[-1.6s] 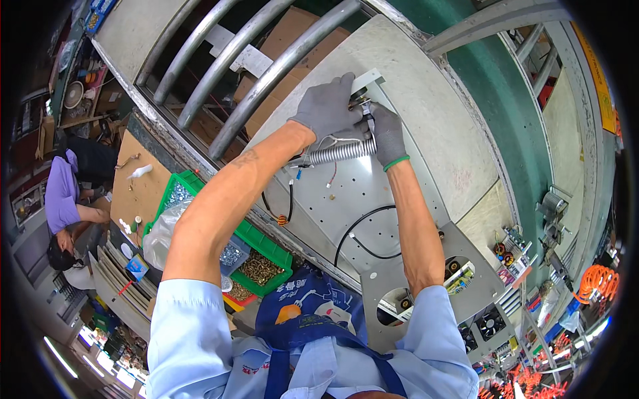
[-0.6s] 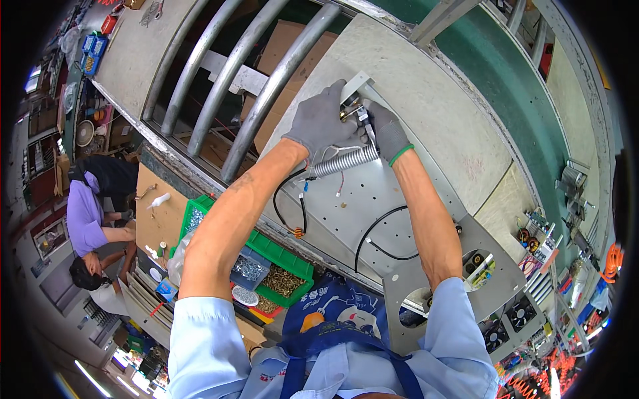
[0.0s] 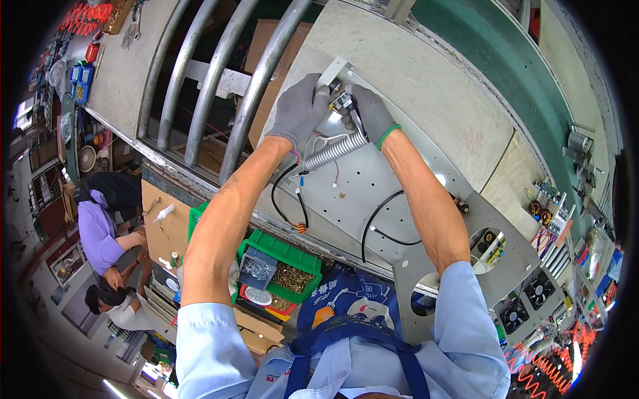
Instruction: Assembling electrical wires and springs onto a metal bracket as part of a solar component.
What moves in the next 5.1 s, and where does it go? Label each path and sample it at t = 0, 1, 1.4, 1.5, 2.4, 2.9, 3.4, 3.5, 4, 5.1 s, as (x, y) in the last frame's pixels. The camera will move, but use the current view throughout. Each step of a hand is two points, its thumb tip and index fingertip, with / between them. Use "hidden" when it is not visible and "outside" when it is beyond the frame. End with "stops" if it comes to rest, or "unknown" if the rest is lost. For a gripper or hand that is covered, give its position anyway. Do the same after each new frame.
silver coil assembly with valve and wires: (337, 149) (329, 148) (334, 149) (334, 148) (333, 145) (329, 142) (330, 138) (329, 138) (329, 135) (334, 130)
left hand: (323, 90)/(320, 81) (324, 86)/(320, 82) (324, 86)/(320, 81) (326, 86)/(320, 82) (327, 87)/(323, 82) (327, 87)/(323, 80) (326, 88)/(321, 81) (325, 88)/(320, 80) (322, 151)/(317, 128) (320, 150)/(316, 134)
right hand: (348, 86)/(341, 101) (351, 92)/(340, 105) (352, 85)/(338, 99) (355, 82)/(338, 98) (350, 96)/(344, 94) (349, 94)/(344, 93) (347, 98)/(344, 96) (347, 99)/(344, 97) (345, 100)/(342, 98) (354, 99)/(349, 97)

